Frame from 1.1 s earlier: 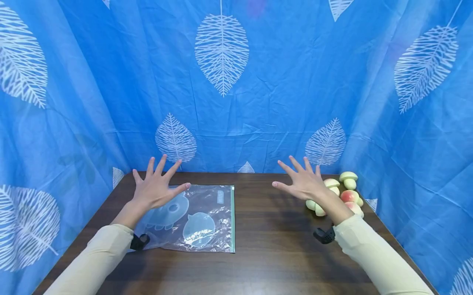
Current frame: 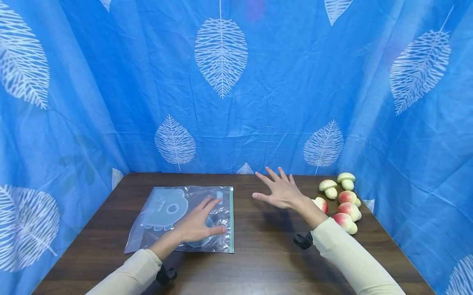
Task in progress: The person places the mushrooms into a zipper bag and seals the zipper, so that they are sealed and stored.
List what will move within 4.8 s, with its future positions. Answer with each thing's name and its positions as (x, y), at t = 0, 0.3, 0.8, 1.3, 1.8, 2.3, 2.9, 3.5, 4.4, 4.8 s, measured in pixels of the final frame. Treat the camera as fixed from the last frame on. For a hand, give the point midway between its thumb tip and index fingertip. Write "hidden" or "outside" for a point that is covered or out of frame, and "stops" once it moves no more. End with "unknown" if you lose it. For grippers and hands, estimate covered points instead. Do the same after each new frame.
left hand: (225, 214) (228, 221) (228, 231) (225, 233) (224, 233) (226, 232) (230, 231) (230, 229) (219, 228) (214, 224)

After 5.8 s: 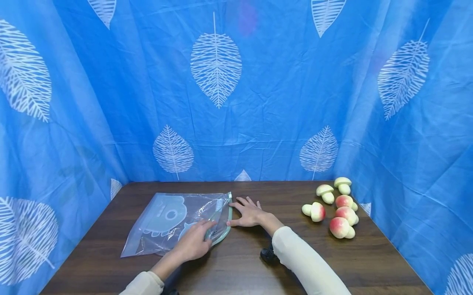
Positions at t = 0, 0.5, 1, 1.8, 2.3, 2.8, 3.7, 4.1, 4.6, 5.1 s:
clear plastic zipper bag: (180, 222) (181, 219) (181, 220) (180, 219) (179, 218) (179, 217) (176, 217) stops
red-capped toy mushroom: (341, 228) (341, 228) (341, 228) (341, 228) (341, 228) (341, 228) (341, 228) (341, 228) (338, 232) (331, 221)
left hand: (215, 232) (206, 226) (204, 221) (203, 217) (202, 218) (200, 216) (193, 212) stops
right hand: (229, 214) (230, 214) (229, 212) (252, 199) (273, 198) (295, 197) (331, 212) (336, 221) (337, 230) (329, 221)

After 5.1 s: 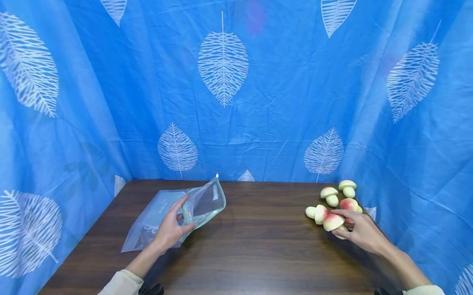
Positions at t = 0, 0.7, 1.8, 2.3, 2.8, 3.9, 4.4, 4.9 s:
red-capped toy mushroom: (336, 225) (301, 203) (249, 189) (224, 189) (220, 194) (198, 204) (195, 204) (194, 204)
right hand: (333, 223) (299, 203) (248, 190) (224, 191) (220, 194) (223, 199) (239, 194) (258, 190)

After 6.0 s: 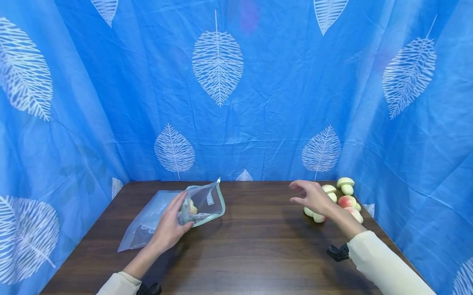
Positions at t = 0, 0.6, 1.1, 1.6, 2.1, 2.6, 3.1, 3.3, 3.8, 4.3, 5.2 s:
red-capped toy mushroom: (354, 216) (354, 216) (354, 216) (354, 216) (350, 219) (351, 220) (351, 220) (351, 217) (337, 206) (319, 199) (278, 194)
right hand: (292, 194) (320, 195) (342, 198) (358, 204) (359, 217) (358, 222) (358, 222) (357, 219) (343, 209) (324, 201) (283, 197)

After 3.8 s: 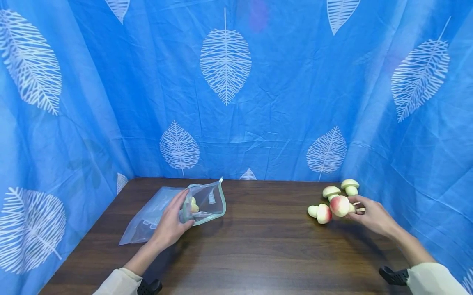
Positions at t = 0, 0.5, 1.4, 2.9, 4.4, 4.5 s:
red-capped toy mushroom: (342, 206) (324, 198) (283, 193) (221, 196) (199, 202) (198, 202)
right hand: (348, 210) (329, 202) (288, 196) (227, 199) (236, 200) (241, 199)

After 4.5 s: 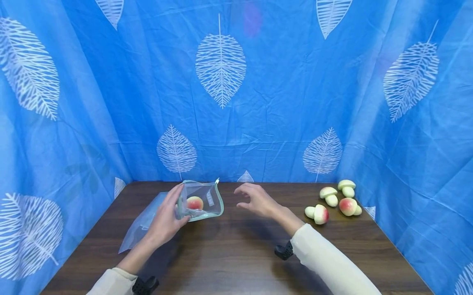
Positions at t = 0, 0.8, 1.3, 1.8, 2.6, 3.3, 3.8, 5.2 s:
red-capped toy mushroom: (318, 214) (318, 214) (318, 214) (318, 214) (316, 214) (317, 212) (312, 206) (286, 196)
right hand: (237, 200) (285, 194) (306, 196) (320, 202) (320, 214) (319, 213) (315, 206) (289, 198)

